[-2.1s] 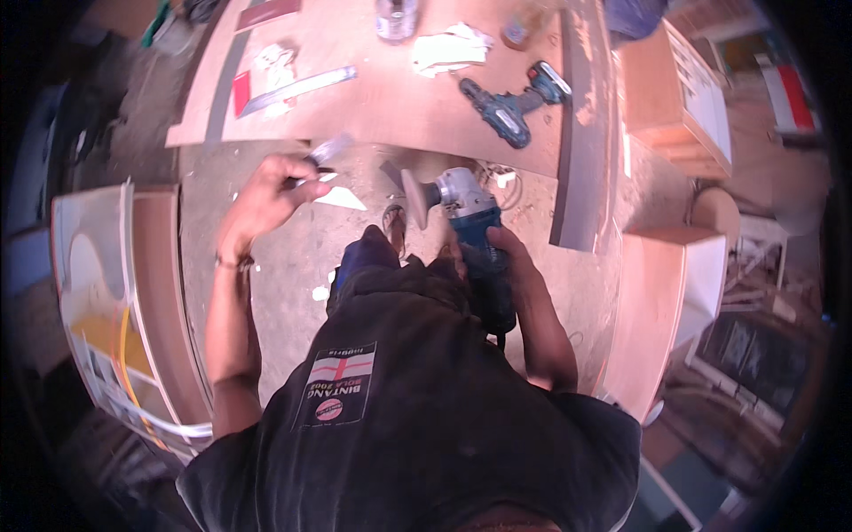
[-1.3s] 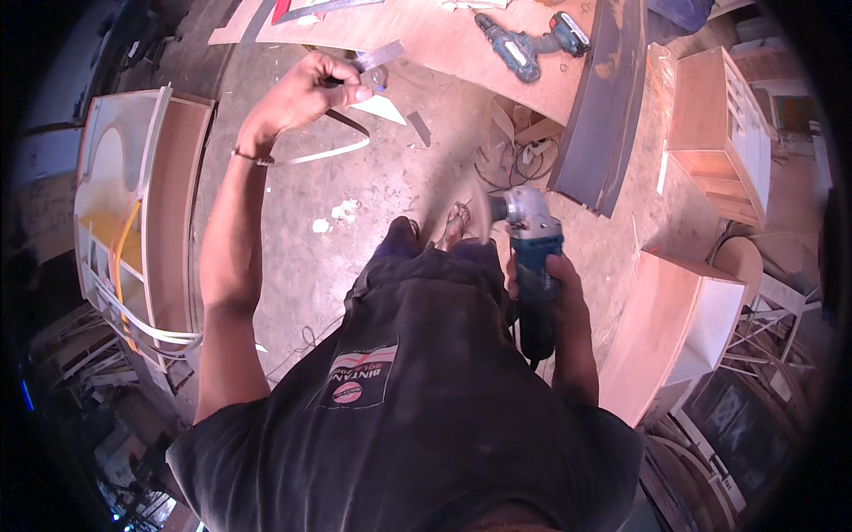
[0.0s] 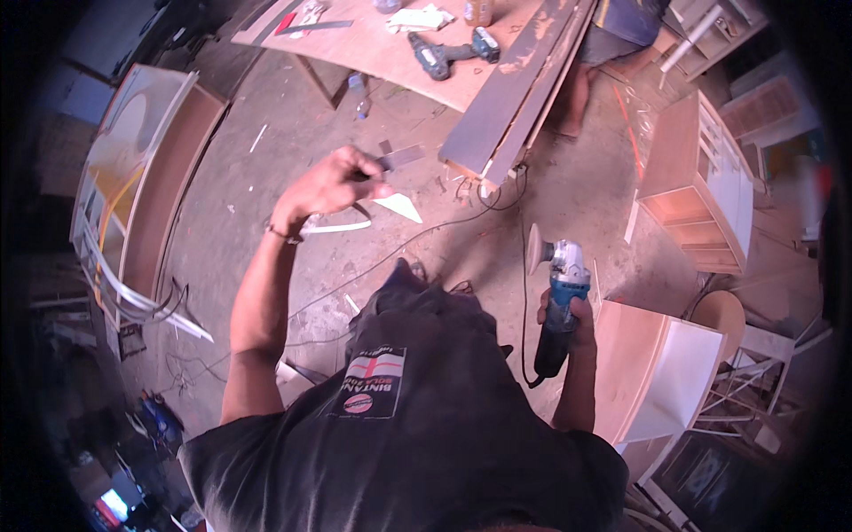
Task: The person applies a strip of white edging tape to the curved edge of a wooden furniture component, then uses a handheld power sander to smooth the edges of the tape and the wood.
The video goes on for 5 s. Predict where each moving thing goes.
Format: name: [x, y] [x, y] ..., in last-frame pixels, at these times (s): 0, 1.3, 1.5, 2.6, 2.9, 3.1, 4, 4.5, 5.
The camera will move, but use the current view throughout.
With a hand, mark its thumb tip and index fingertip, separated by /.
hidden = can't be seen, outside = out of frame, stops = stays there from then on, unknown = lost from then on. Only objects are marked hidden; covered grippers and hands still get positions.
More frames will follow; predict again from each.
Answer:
blue angle grinder with sanding disc: [564, 295] [560, 264] stops
long white edging strip with dark back: [394, 203] [472, 251] [471, 250] stops
left hand: [389, 192]/[367, 194] [463, 245]/[449, 246] [464, 247]/[447, 246] [464, 241]/[449, 244] [468, 243]/[447, 243] [468, 245]/[451, 246] [462, 244]/[449, 247] stops
right hand: [577, 301]/[553, 282] [570, 246]/[543, 268] [569, 247]/[542, 265] [573, 245]/[540, 260] [572, 246]/[539, 258] [567, 241]/[539, 261] [570, 246]/[540, 264] stops

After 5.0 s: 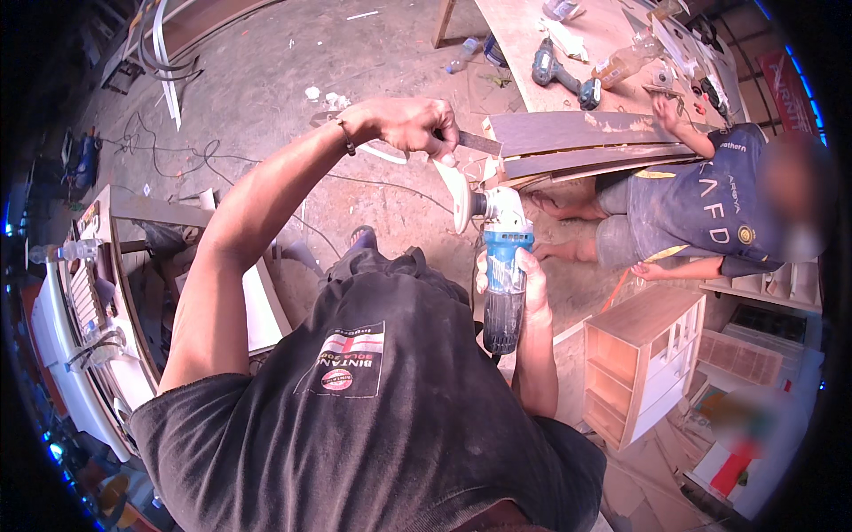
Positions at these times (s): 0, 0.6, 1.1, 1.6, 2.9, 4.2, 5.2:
blue angle grinder with sanding disc: [505, 258] [506, 257] [506, 258] [505, 259] [445, 90] [521, 30] outside
long white edging strip with dark back: [445, 172] [446, 174] [446, 175] [445, 170] [184, 65] outside outside
left hand: [447, 163]/[432, 159] [449, 171]/[431, 161] [449, 169]/[430, 160] [451, 163]/[437, 159] [178, 59]/[177, 79] outside outside
right hand: [525, 251]/[487, 246] [527, 249]/[488, 241] [525, 249]/[489, 242] [523, 251]/[489, 246] [477, 86]/[445, 89] [512, 30]/[525, 40] outside

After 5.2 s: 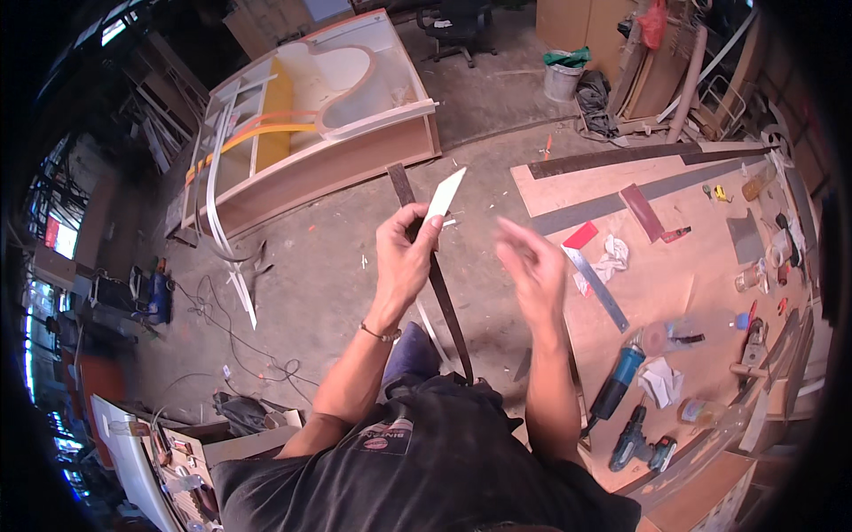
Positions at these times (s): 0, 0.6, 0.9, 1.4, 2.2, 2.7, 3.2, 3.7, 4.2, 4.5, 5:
long white edging strip with dark back: [441, 202] [421, 96] [441, 57] [505, 2] outside outside outside outside outside outside outside
left hand: [439, 217]/[440, 218] [420, 105]/[421, 105] [439, 62]/[442, 63] [499, 4]/[499, 5] outside outside outside outside outside outside [323, 20]/[323, 20]
right hand: [501, 247]/[504, 226] [427, 82]/[428, 82] [448, 43]/[453, 41] outside outside outside outside outside outside outside outside

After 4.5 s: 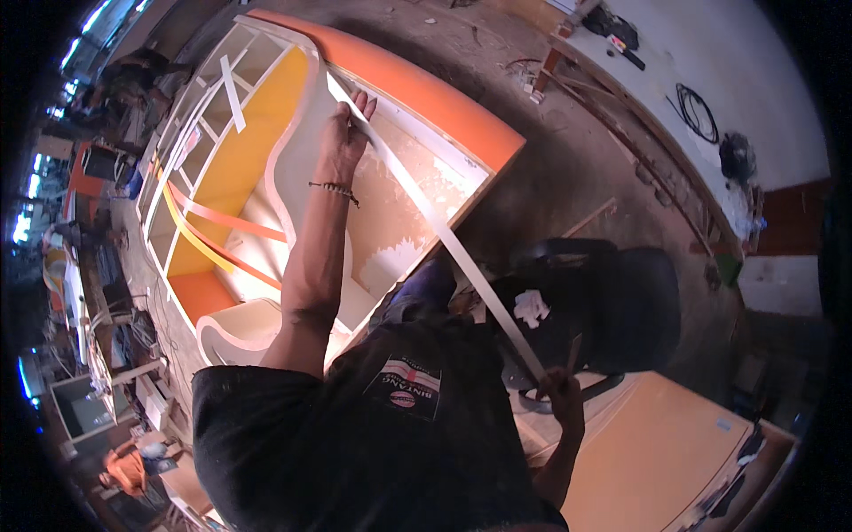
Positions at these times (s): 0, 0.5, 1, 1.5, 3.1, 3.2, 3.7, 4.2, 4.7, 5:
long white edging strip with dark back: [450, 242] [441, 157] [405, 110] [396, 104] stops
left hand: [339, 102]/[351, 96] [347, 83]/[347, 83] [339, 81]/[343, 85] [338, 73]/[334, 77] stops
right hand: [544, 377]/[543, 383] [554, 265]/[560, 272] [489, 161]/[493, 166] [467, 155]/[471, 159] [460, 148]/[465, 152] stops

